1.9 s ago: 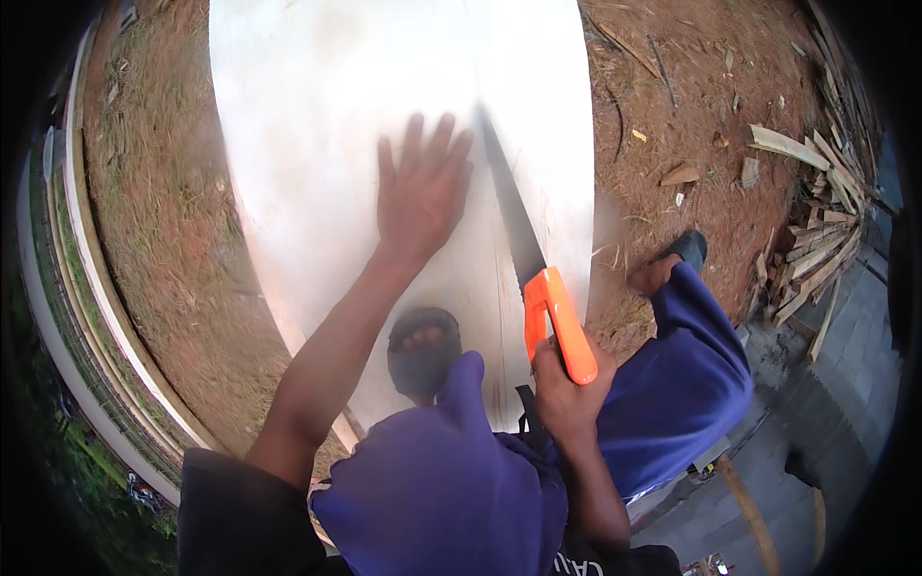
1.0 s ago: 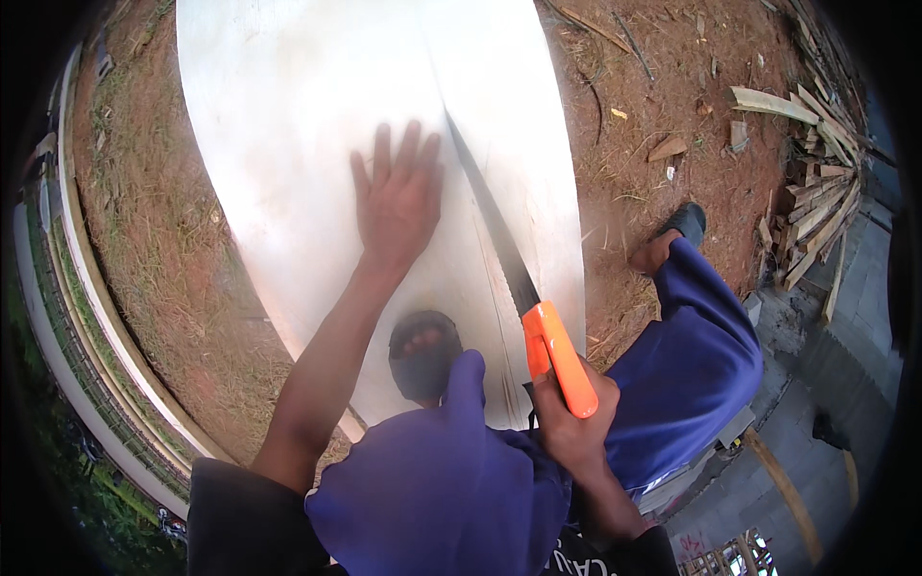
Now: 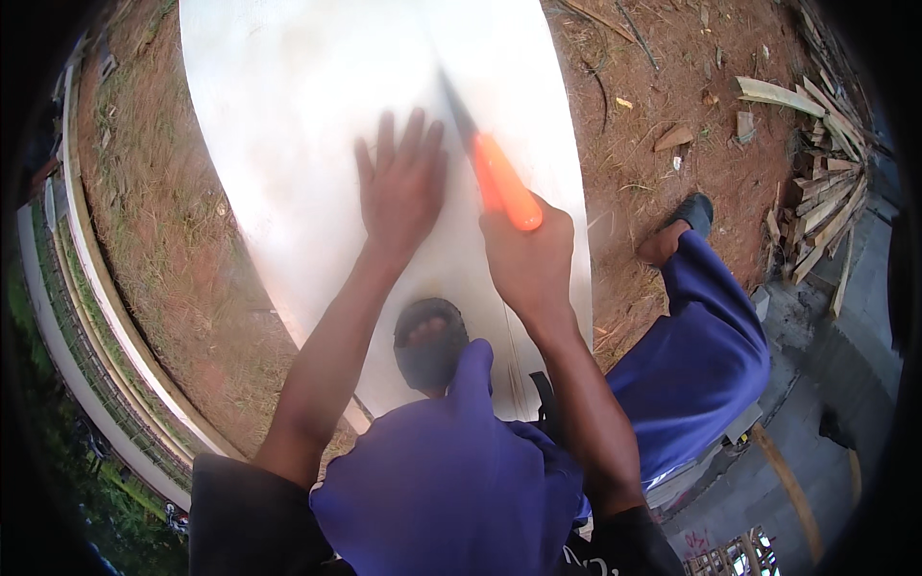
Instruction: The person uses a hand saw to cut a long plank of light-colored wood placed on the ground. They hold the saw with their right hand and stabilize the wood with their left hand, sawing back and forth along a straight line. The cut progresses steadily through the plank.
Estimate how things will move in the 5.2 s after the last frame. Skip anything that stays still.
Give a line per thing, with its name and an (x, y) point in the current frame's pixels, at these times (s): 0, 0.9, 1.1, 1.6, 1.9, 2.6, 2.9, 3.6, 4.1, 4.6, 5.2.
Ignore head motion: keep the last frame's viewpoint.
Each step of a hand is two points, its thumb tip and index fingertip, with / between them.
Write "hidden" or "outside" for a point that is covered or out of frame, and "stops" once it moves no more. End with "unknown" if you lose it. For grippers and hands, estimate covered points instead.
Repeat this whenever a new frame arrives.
hand saw with orange handle: (470, 132) (515, 273) (465, 113) (466, 114) (528, 325) (512, 283) (504, 255) (529, 324) (526, 311) (513, 279) (531, 314)
right hand: (494, 213)/(497, 221) (540, 357)/(542, 315) (482, 186)/(485, 197) (482, 178)/(488, 190) (548, 421)/(555, 373) (527, 356)/(527, 320) (520, 341)/(525, 296) (548, 413)/(551, 377) (543, 400)/(544, 364) (530, 370)/(535, 324) (553, 404)/(554, 369)

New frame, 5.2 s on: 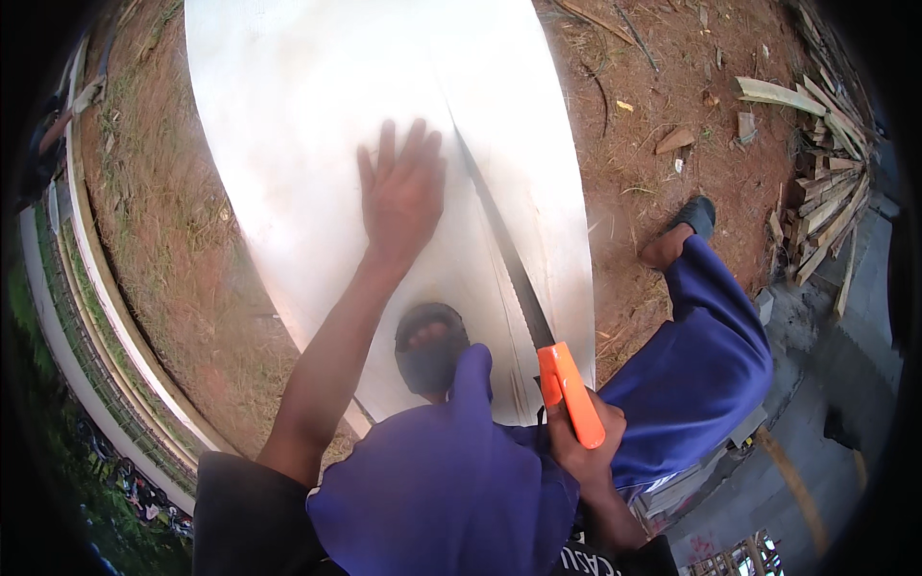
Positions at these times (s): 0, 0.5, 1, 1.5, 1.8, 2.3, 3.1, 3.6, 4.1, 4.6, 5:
hand saw with orange handle: (534, 317) (516, 268) (497, 214) (488, 182) (529, 312) (539, 346) (488, 208) (489, 144) (483, 178) (514, 271) (535, 332)
right hand: (556, 408)/(557, 373) (534, 355)/(535, 315) (523, 297)/(519, 295) (509, 263)/(508, 255) (545, 372)/(546, 345) (558, 433)/(562, 394) (517, 272)/(522, 277) (508, 232)/(515, 246) (509, 260)/(514, 266) (531, 340)/(531, 338) (554, 409)/(553, 380)

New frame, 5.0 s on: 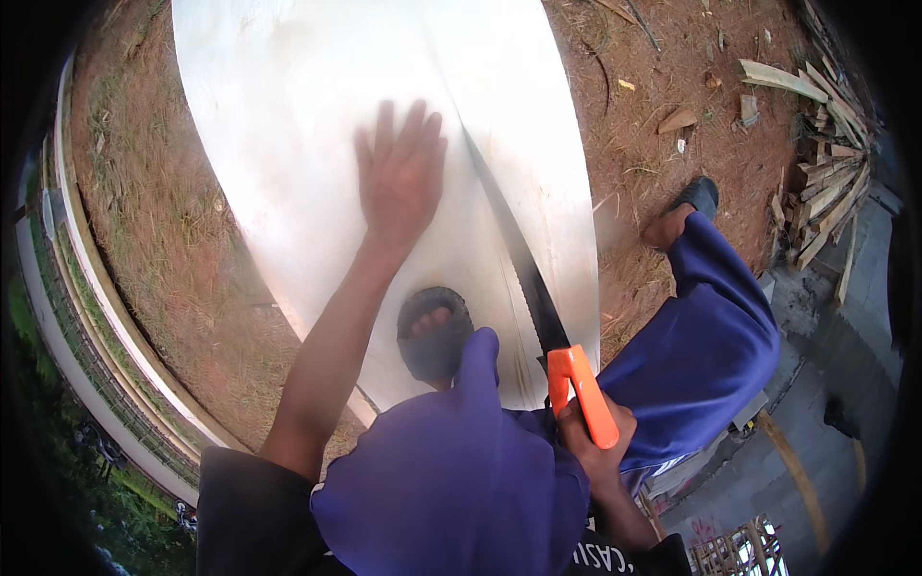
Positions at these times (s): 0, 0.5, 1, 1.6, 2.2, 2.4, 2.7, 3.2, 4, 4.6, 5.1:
hand saw with orange handle: (543, 314) (527, 303) (516, 251) (531, 302) (542, 330) (503, 215) (535, 292) (515, 237) (524, 283) (513, 240) (537, 326)
right hand: (564, 392)/(562, 362) (539, 377)/(544, 341) (527, 334)/(532, 294) (542, 383)/(546, 347) (557, 404)/(560, 367) (522, 296)/(523, 288) (554, 370)/(552, 346) (539, 323)/(537, 308) (540, 348)/(538, 330) (533, 313)/(532, 298) (548, 391)/(551, 361)

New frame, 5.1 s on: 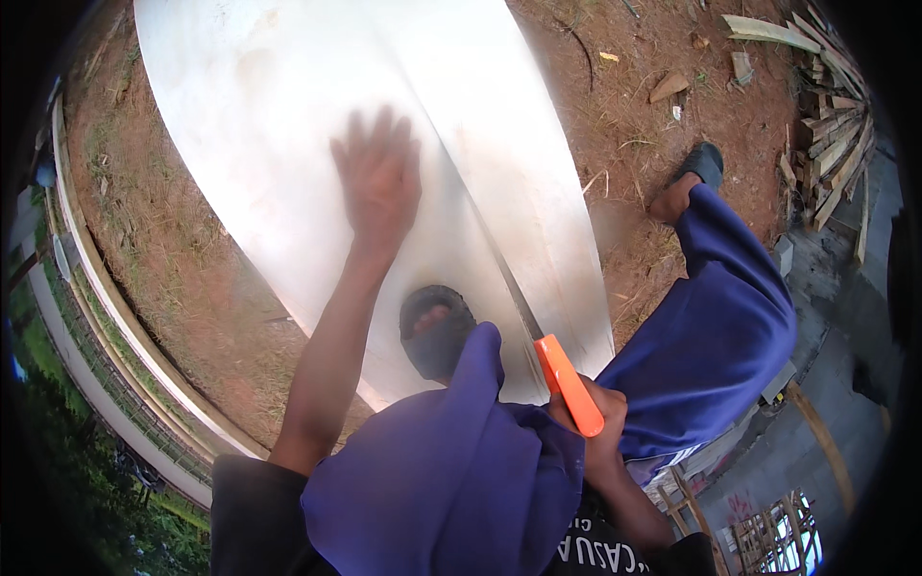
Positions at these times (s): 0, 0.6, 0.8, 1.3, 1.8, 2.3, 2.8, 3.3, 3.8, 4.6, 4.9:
hand saw with orange handle: (527, 317) (510, 269) (462, 166) (454, 143) (460, 161) (478, 201) (497, 252) (540, 338) (543, 351) (471, 182) (464, 144)
right hand: (545, 384)/(545, 352) (539, 345)/(539, 324) (495, 254)/(500, 254) (485, 232)/(495, 237) (491, 249)/(493, 244) (504, 290)/(503, 261) (531, 327)/(530, 310) (558, 403)/(555, 375) (564, 431)/(565, 397) (497, 258)/(497, 236) (502, 282)/(504, 235)

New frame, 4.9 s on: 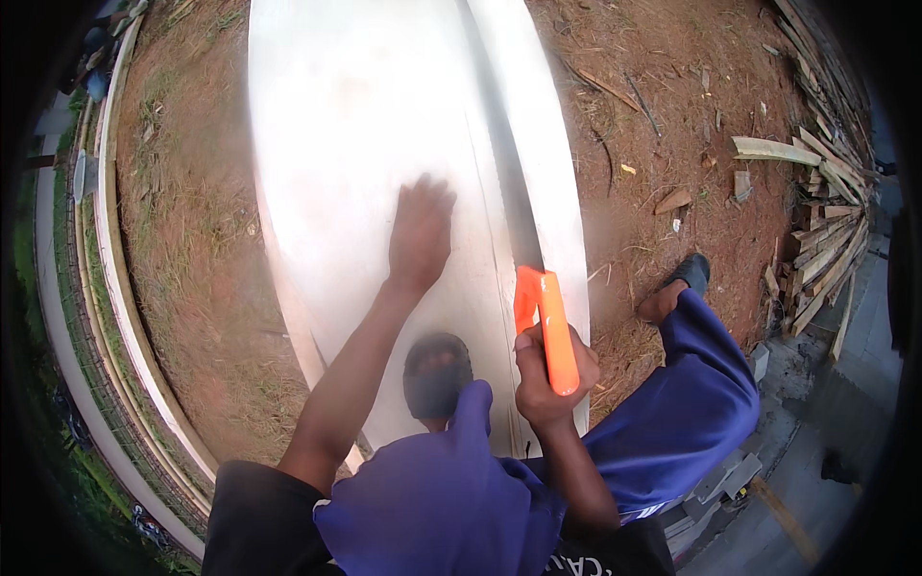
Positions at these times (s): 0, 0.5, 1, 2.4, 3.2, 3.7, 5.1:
hand saw with orange handle: (520, 223) (529, 206) (534, 248) (512, 244) (509, 240) (455, 269) (413, 287)
left hand: (445, 214)/(451, 196) (503, 280)/(513, 270) (474, 248)/(475, 245) (478, 230)/(475, 200) (476, 226)/(469, 237) (317, 149)/(383, 175) (188, 213)/(286, 250)
right hand: (523, 336)/(533, 299) (597, 370)/(579, 321) (610, 395)/(593, 358) (516, 407)/(497, 426) (504, 411)/(491, 421) (508, 416)/(502, 419) (545, 391)/(536, 376)

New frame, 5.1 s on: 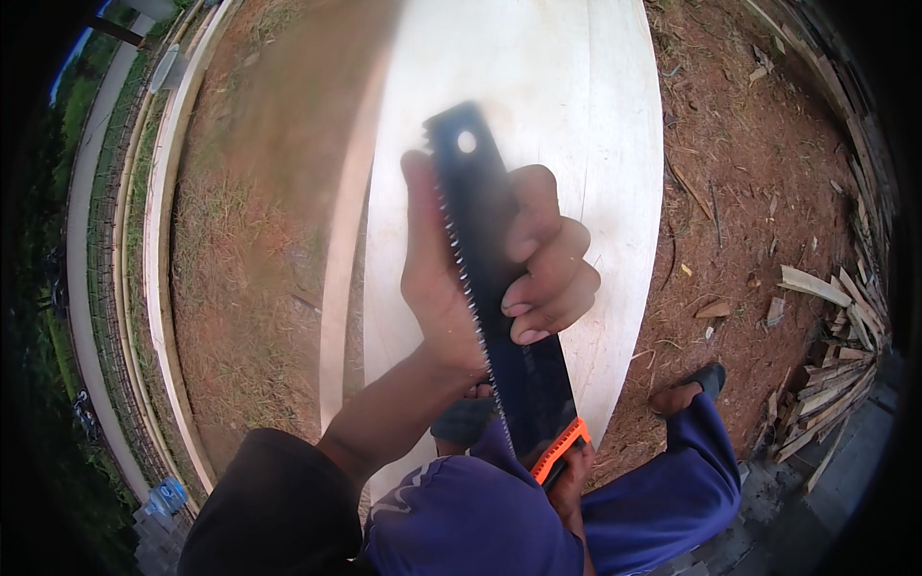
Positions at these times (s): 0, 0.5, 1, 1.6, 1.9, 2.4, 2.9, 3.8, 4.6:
hand saw with orange handle: (511, 317) (530, 308) (564, 290) (569, 281) (580, 277) (568, 284) (556, 315) (565, 452) (572, 398)
left hand: (400, 157)/(504, 249) (497, 178)/(524, 162) (497, 238)/(494, 218) (527, 281)/(514, 248) (539, 305)/(532, 274) (550, 313)/(542, 284) (517, 293)/(519, 295) (524, 338)/(538, 285) (495, 351)/(519, 269)
right hand: (563, 446)/(559, 430) (590, 441)/(590, 434) (614, 436)/(614, 434) (615, 423)/(619, 416) (616, 421)/(618, 419) (609, 425)/(619, 417) (608, 466)/(604, 417) (543, 568)/(571, 536) (546, 491)/(582, 445)

